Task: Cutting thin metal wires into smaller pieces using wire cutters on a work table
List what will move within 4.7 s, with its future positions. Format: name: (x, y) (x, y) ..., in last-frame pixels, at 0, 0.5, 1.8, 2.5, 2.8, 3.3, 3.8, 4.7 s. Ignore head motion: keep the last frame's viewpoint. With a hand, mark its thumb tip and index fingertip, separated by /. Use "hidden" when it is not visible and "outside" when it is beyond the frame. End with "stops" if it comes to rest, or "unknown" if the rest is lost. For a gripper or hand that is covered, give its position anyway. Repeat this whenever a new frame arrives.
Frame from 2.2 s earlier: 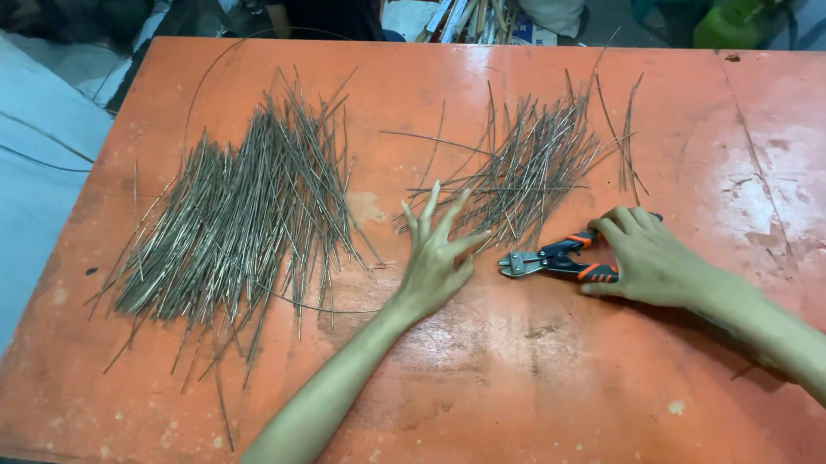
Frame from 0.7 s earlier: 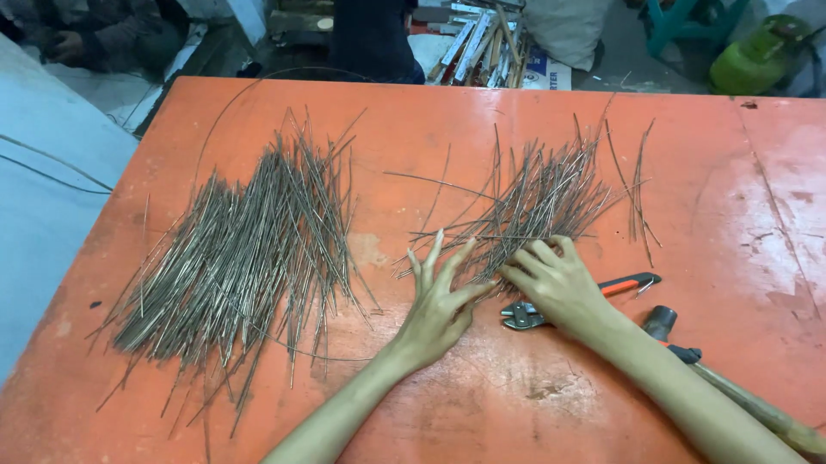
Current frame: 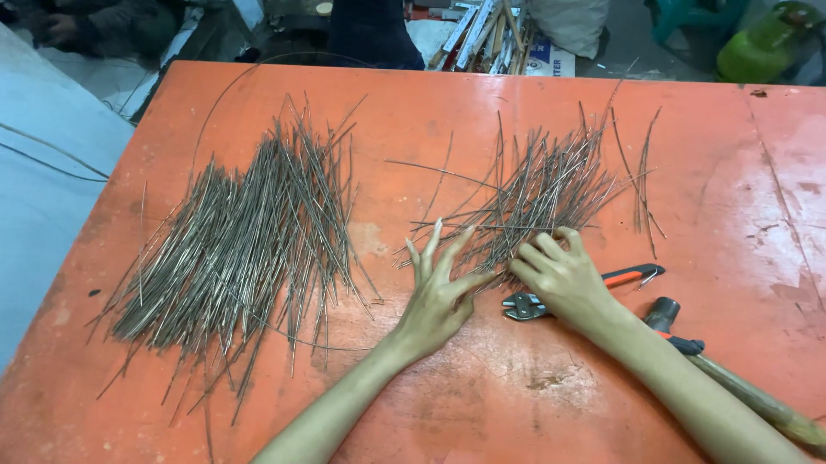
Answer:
long curved thin metal wire: (342, 348) (344, 349) (337, 363) (519, 373) (572, 337) (511, 311) (347, 387) (340, 391)
left hand: (467, 298)/(494, 276) (469, 302)/(495, 279) (506, 360)/(519, 326) (476, 460)/(539, 388) (558, 435)/(579, 353) (507, 387)/(523, 307) (485, 343)/(534, 282) (492, 347)/(519, 290)
right hand: (514, 263)/(521, 270) (512, 272)/(503, 261) (551, 261)/(533, 271) (604, 206)/(580, 199) (583, 189)/(572, 194) (536, 223)/(521, 212) (565, 214)/(563, 203) (526, 322)/(516, 243)

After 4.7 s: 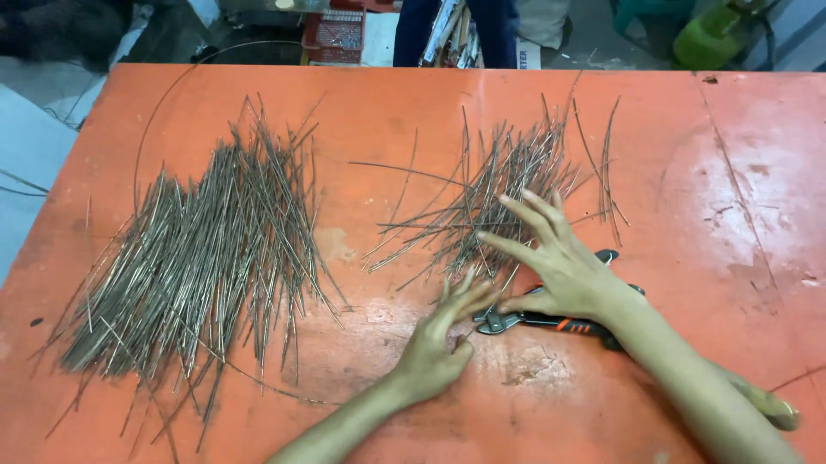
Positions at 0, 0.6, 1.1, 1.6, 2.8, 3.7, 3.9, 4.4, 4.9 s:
long curved thin metal wire: (310, 400) (310, 403) (318, 388) (325, 388) stops
left hand: (464, 342)/(487, 283) (474, 350)/(492, 290) (458, 345)/(507, 305) (466, 340)/(501, 303) (473, 344)/(498, 308) (470, 339)/(496, 310) (470, 343)/(495, 311) (479, 336)/(493, 309) (484, 336)/(495, 311)
right hand: (496, 314)/(481, 236) (498, 328)/(516, 283) (512, 308)/(497, 237) (519, 317)/(528, 208) (519, 316)/(524, 210) (519, 316)/(518, 213) (517, 315)/(516, 212) (513, 302)/(502, 251) (506, 312)/(497, 223)

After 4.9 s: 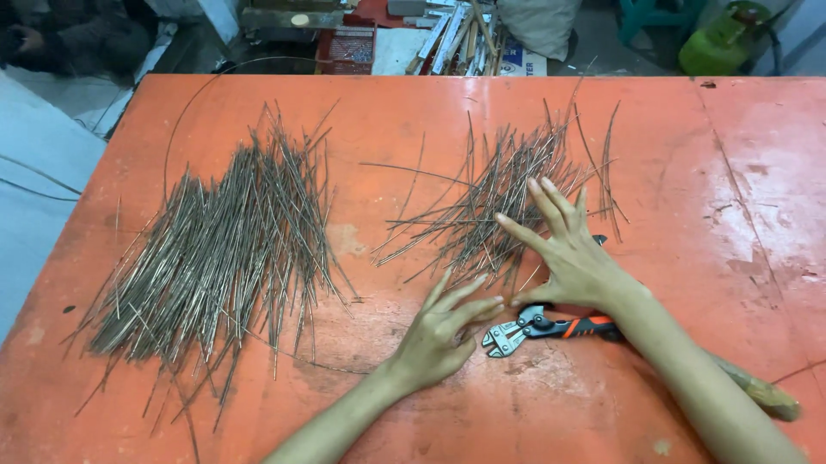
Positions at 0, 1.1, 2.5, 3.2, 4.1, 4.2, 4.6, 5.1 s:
left hand: (486, 325)/(497, 300) (477, 324)/(498, 300) (472, 332)/(498, 316) (473, 333)/(500, 317) (453, 341)/(504, 309) (452, 340)/(504, 308) (460, 352)/(503, 312) (461, 345)/(505, 314)

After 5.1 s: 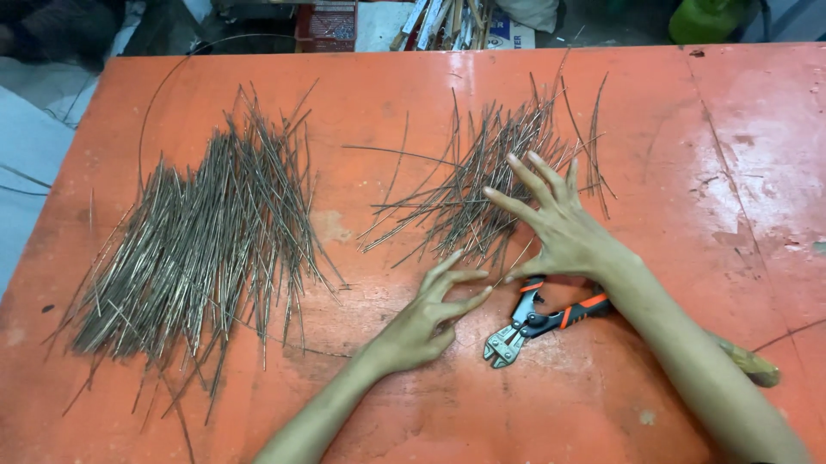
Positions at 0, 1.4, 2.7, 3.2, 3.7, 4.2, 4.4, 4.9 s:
orange and black wire cutters: (538, 311) (545, 306) (502, 255) (538, 280) (525, 284) (520, 279) (529, 286) (557, 266)
long curved thin metal wire: (323, 353) (322, 357) (306, 351) (307, 353) (303, 356) (308, 352) (304, 354) (312, 358)
left hand: (450, 329)/(493, 296) (446, 315)/(473, 282) (431, 293)/(451, 260) (431, 290)/(428, 288) (432, 292)/(429, 295) (440, 288)/(434, 281) (433, 286)/(429, 289) (466, 318)/(461, 312)
right hand: (504, 287)/(487, 192) (621, 306)/(550, 252) (520, 300)/(524, 292) (579, 320)/(579, 311) (564, 316)/(568, 311) (557, 317)/(568, 314) (566, 322)/(587, 339) (566, 295)/(567, 244)

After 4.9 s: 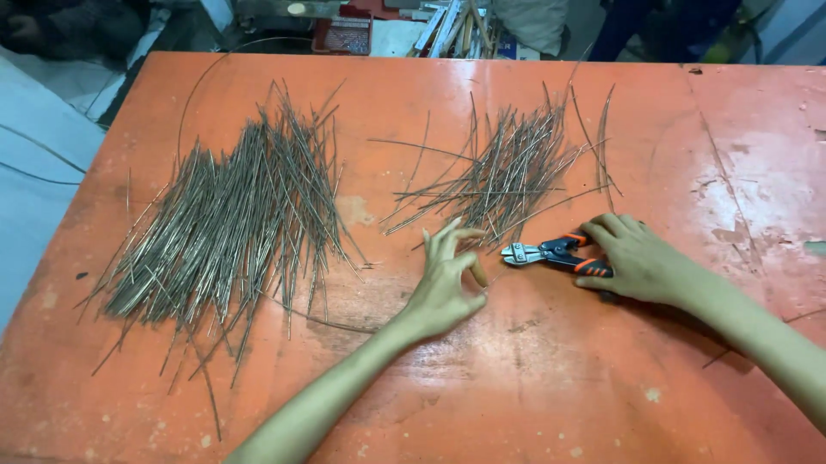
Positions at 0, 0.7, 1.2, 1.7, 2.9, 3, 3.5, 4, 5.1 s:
orange and black wire cutters: (568, 255) (569, 252) (569, 252) (569, 252) (569, 252) (569, 252) (569, 252) (569, 252) (594, 216)
long curved thin metal wire: (338, 326) (378, 301) (378, 320) (369, 300) (314, 341) (302, 343) (312, 341) (315, 339) (328, 325)
left hand: (484, 295)/(480, 288) (521, 328)/(504, 312) (491, 316)/(485, 312) (483, 257)/(480, 261) (466, 320)/(511, 245) (446, 314)/(474, 231) (436, 308)/(484, 258) (427, 319)/(486, 271) (446, 263)/(447, 257)
right hand: (575, 283)/(577, 236) (561, 287)/(564, 286) (533, 297)/(544, 285) (512, 238)/(525, 232) (573, 225)/(573, 206) (555, 226)/(550, 211) (554, 213)/(560, 206) (562, 213)/(559, 199) (621, 247)/(614, 250)

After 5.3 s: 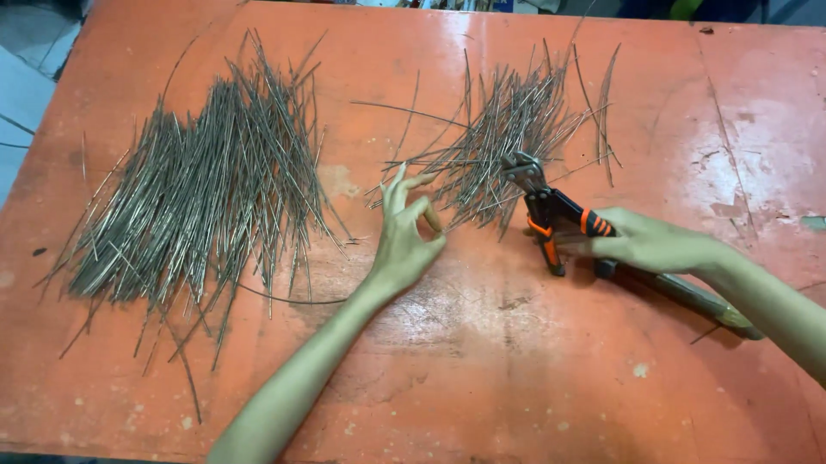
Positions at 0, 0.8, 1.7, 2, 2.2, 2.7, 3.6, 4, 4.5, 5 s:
orange and black wire cutters: (558, 215) (534, 239) (517, 252) (530, 249) (547, 239) (572, 234) (589, 234) stops
long curved thin metal wire: (310, 302) (307, 301) (314, 305) (314, 303) (314, 305) (333, 301) (348, 277) (307, 265) (259, 305) (300, 283)
left hand: (437, 236)/(435, 232) (435, 230)/(421, 159) (448, 234)/(433, 160) (444, 236)/(428, 160) (443, 239)/(428, 161) (487, 233)/(465, 151) (479, 277)/(487, 228) (424, 261)/(425, 257) (372, 287)/(367, 309) (407, 269)/(410, 274)
right hand: (573, 244)/(568, 251) (552, 275)/(561, 265) (537, 280)/(548, 284) (542, 294)/(556, 297) (567, 267)/(574, 227) (564, 225)/(571, 198) (539, 211)/(528, 220) (518, 156)/(508, 168) (470, 169)/(465, 181) (519, 148)/(506, 155)

